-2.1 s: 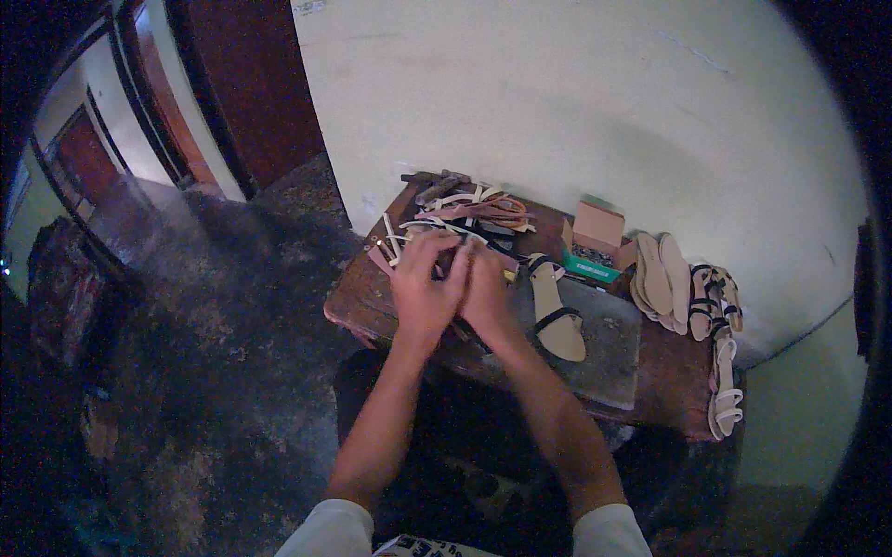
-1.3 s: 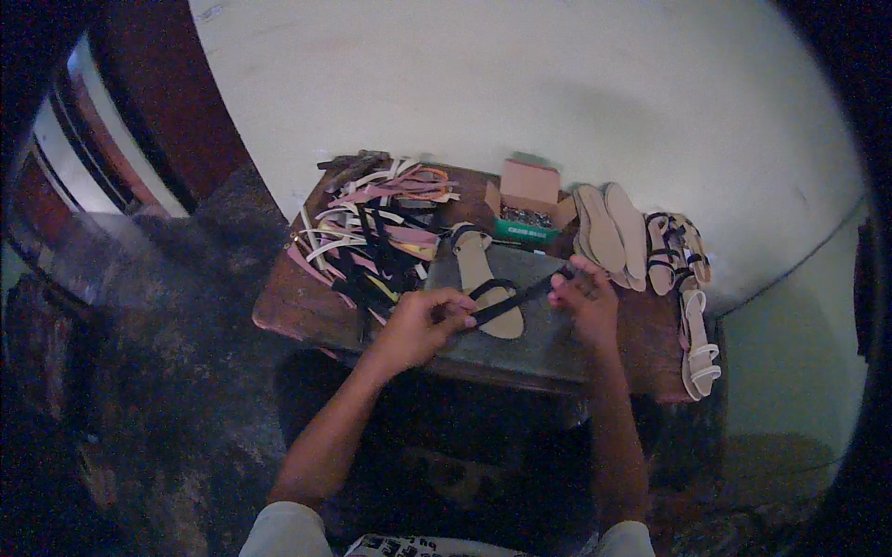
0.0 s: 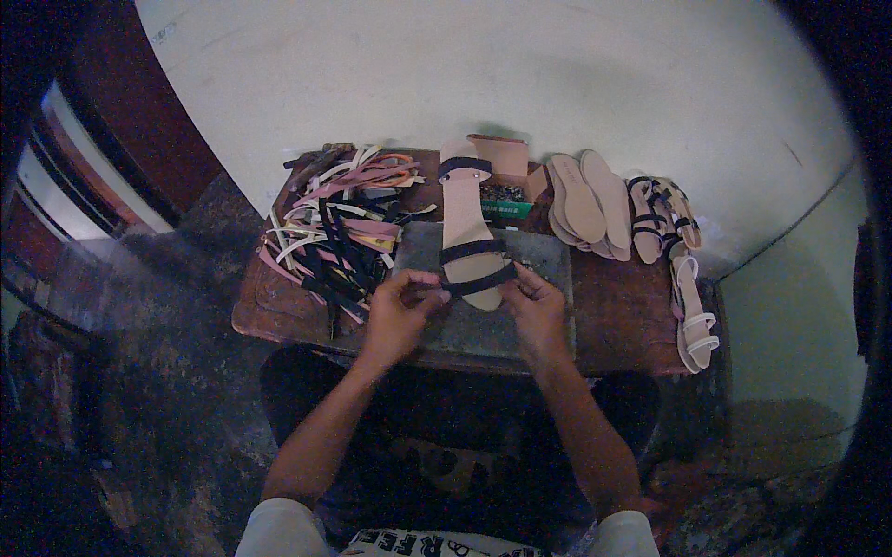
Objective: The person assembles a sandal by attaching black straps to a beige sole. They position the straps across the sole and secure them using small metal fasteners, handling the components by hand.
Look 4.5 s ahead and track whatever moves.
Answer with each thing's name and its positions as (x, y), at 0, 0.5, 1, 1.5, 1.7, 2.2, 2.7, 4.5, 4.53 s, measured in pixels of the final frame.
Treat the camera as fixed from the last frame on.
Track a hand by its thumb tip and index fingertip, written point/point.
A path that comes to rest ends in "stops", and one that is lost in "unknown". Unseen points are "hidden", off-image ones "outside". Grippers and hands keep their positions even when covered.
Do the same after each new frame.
black strap with pale underside: (479, 284) (478, 277) (472, 280) (462, 270) (463, 269) (472, 269) (474, 270) stops
left hand: (444, 297)/(435, 283) (446, 286)/(446, 274) (454, 290)/(450, 275) (446, 282)/(443, 271) (447, 279)/(442, 273) (455, 284)/(454, 271) (446, 277)/(447, 267) (452, 282)/(446, 263) (452, 282)/(446, 263)

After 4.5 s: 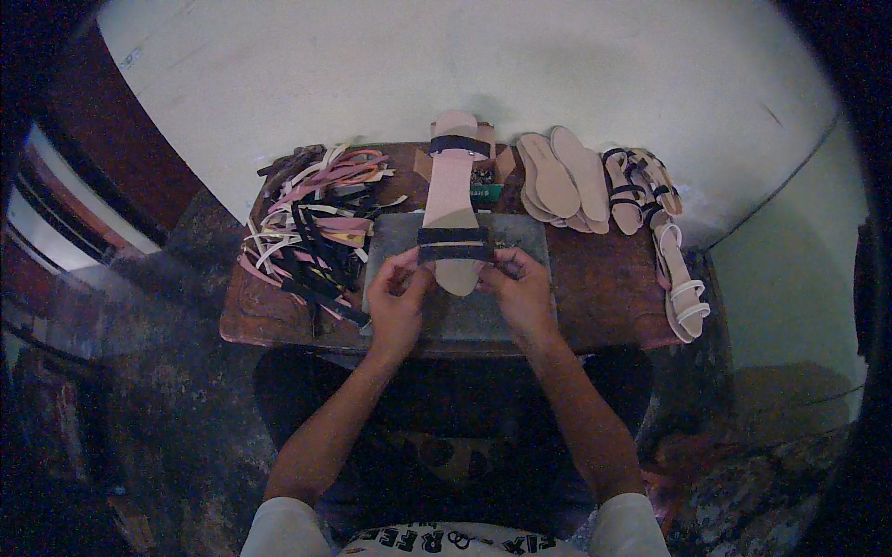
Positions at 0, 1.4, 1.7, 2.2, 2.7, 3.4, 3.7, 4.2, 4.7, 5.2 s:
beige sandal sole with black straps: (452, 203) (451, 199) (454, 200) (456, 204) (486, 273) (495, 281) (500, 291) (500, 298) (501, 317) (503, 319)
black strap with pale underside: (456, 253) (451, 257) (454, 255) (449, 254) (456, 242) (463, 235) (461, 237) (464, 241) (475, 241) (475, 241)
left hand: (428, 270)/(420, 251) (421, 266)/(421, 249) (426, 268)/(422, 250) (430, 266)/(420, 252) (433, 275)/(430, 268) (438, 277)/(437, 267) (438, 278)/(437, 263) (442, 280)/(441, 265) (455, 291)/(454, 278) (456, 291)/(455, 284)
right hand: (480, 267)/(484, 260) (477, 269)/(481, 257) (478, 268)/(481, 261) (471, 274)/(480, 270) (477, 268)/(498, 264) (491, 259)/(505, 245) (474, 275)/(496, 242) (470, 279)/(480, 241) (470, 276)/(473, 268) (474, 275)/(475, 271)

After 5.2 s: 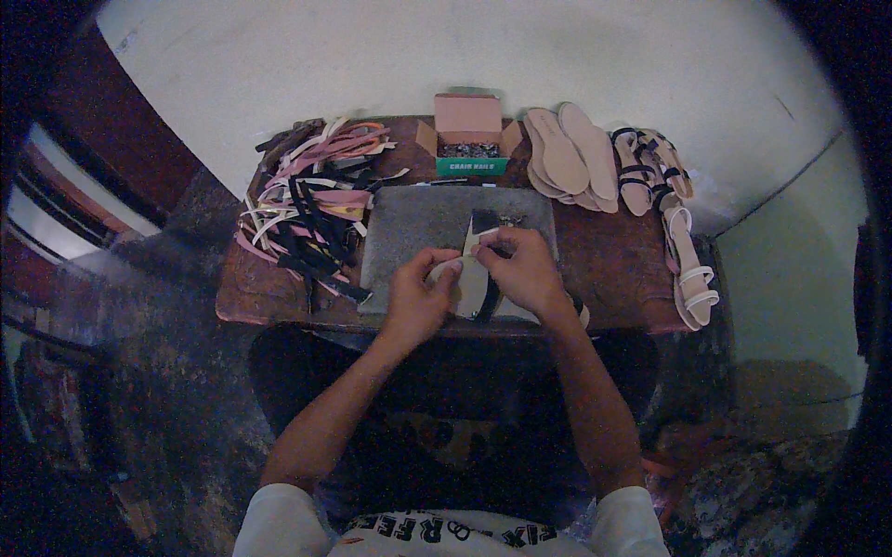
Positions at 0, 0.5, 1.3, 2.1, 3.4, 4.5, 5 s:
beige sandal sole with black straps: (507, 298) (504, 298) (498, 284) (422, 204) (505, 308) stops
black strap with pale underside: (479, 216) (493, 209) (469, 209) (323, 142) (510, 217) stops
small metal nail: hidden hidden hidden (492, 235) (473, 266) (476, 274) (474, 273)
left hand: (459, 267)/(457, 261) (458, 273)/(457, 261) (446, 264)/(444, 254) (358, 221)/(356, 216) (456, 278)/(457, 264) (461, 281)/(463, 267) (463, 278)/(462, 265)
right hand: (478, 251)/(479, 247) (488, 249)/(484, 246) (495, 228)/(495, 218) (502, 239)/(499, 229) (484, 270)/(484, 260) (485, 283)/(482, 274) (483, 280)/(481, 274)

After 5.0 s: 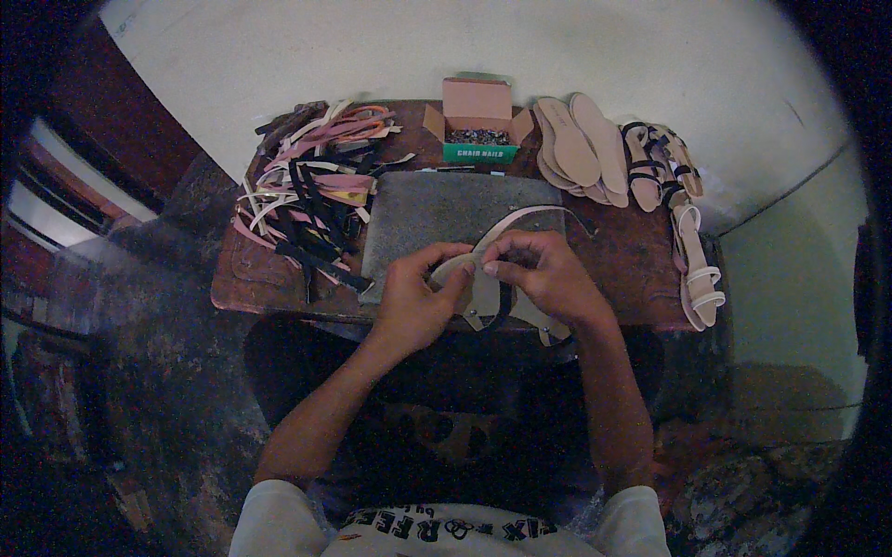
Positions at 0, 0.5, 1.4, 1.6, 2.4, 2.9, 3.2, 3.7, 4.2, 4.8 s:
beige sandal sole with black straps: (517, 304) (512, 301) (502, 293) (501, 291) (501, 268) (493, 261) (480, 245) (465, 181) (440, 170) (435, 168)
black strap with pale underside: (525, 210) (493, 176) (515, 258) (511, 262) (484, 174) (464, 202) (449, 199) (420, 226) (429, 211) (434, 211)
small metal nail: (482, 265) hidden hidden hidden (455, 236) (442, 231) (430, 223) (413, 218) (394, 213) hidden
left hand: (470, 269)/(470, 255) (468, 265)/(465, 252) (463, 258)/(459, 250) (461, 257)/(458, 249) (454, 249)/(450, 238) (441, 249)/(436, 233) (430, 251)/(420, 222) (406, 232)/(420, 222) (425, 229)/(425, 222) (438, 235)/(441, 226)
right hand: (491, 272)/(489, 266) (481, 264)/(487, 234) (481, 263)/(479, 244) (473, 261)/(472, 242) (488, 236)/(511, 186) (502, 240)/(506, 210) (472, 259)/(477, 229) (447, 265)/(455, 249) (455, 248)/(466, 229) (469, 236)/(476, 218)

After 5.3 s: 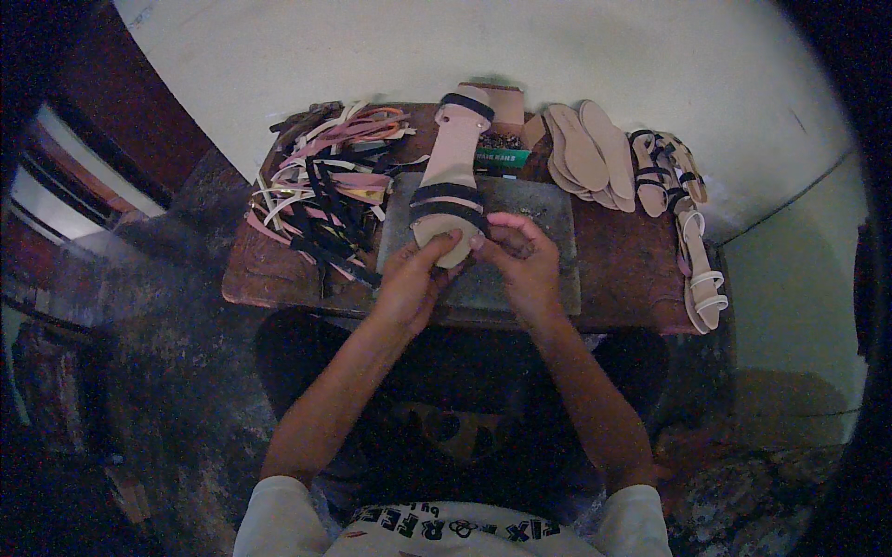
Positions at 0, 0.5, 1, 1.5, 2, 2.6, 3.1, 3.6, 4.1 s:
beige sandal sole with black straps: (452, 170) (449, 170) (448, 171) (451, 170) (452, 169) (477, 173) (477, 170) (497, 188) (500, 188)
left hand: (453, 233)/(456, 227) (453, 233)/(451, 225) (451, 237)/(441, 220) (451, 230)/(445, 218) (444, 231)/(441, 219) (446, 232)/(439, 229) (445, 233)/(440, 228) (446, 234)/(438, 221) (444, 241)/(433, 222)
right hand: (476, 241)/(487, 219) (487, 232)/(484, 222) (479, 243)/(482, 224) (477, 244)/(483, 223) (476, 246)/(481, 221) (487, 238)/(479, 233) (493, 230)/(481, 230) (481, 246)/(473, 228) (476, 250)/(475, 228)

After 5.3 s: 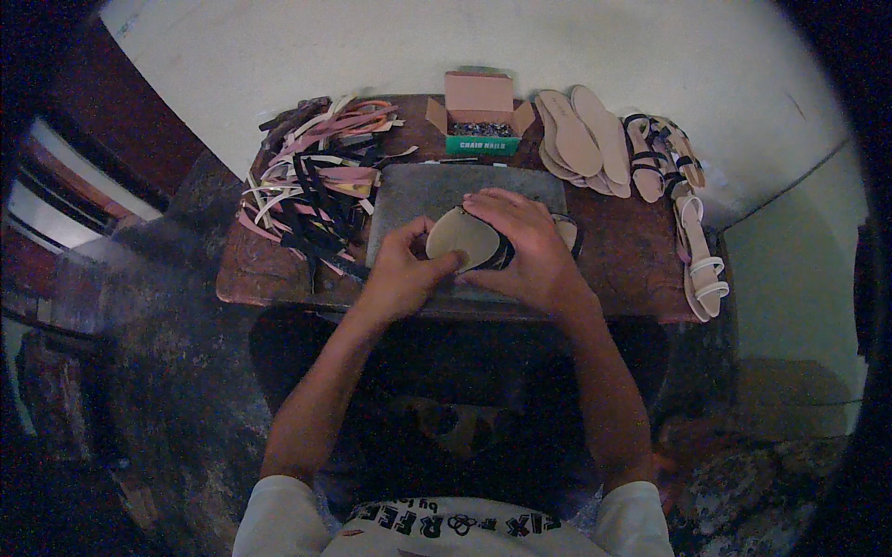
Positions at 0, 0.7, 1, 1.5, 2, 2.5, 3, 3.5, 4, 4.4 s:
beige sandal sole with black straps: (502, 237) (439, 160) (449, 166) (462, 168) (508, 185) (520, 208) (516, 218) (498, 197) (439, 150) (440, 150)
black strap with pale underside: (498, 256) (415, 179) (427, 184) (438, 189) (468, 193) (488, 211) (491, 220) (472, 202) (421, 186) (424, 193)
small metal nail: hidden hidden (519, 201) (515, 199) (512, 204) (510, 209) (508, 213) (506, 217) (459, 239) (460, 238)
left hand: (461, 258)/(452, 245) (411, 211)/(404, 202) (419, 215)/(412, 207) (429, 219)/(419, 212) (449, 223)/(442, 209) (461, 233)/(455, 222) (458, 228)/(455, 228) (445, 217)/(444, 219) (429, 219)/(423, 206) (430, 220)/(428, 210)
right hand: (472, 278)/(474, 205) (533, 202)/(537, 184) (531, 203)/(527, 191) (520, 206)/(522, 200) (520, 211)/(518, 201) (507, 230)/(499, 218) (499, 249)/(487, 244) (504, 224)/(500, 217) (465, 241)/(465, 235) (465, 239)/(461, 235)

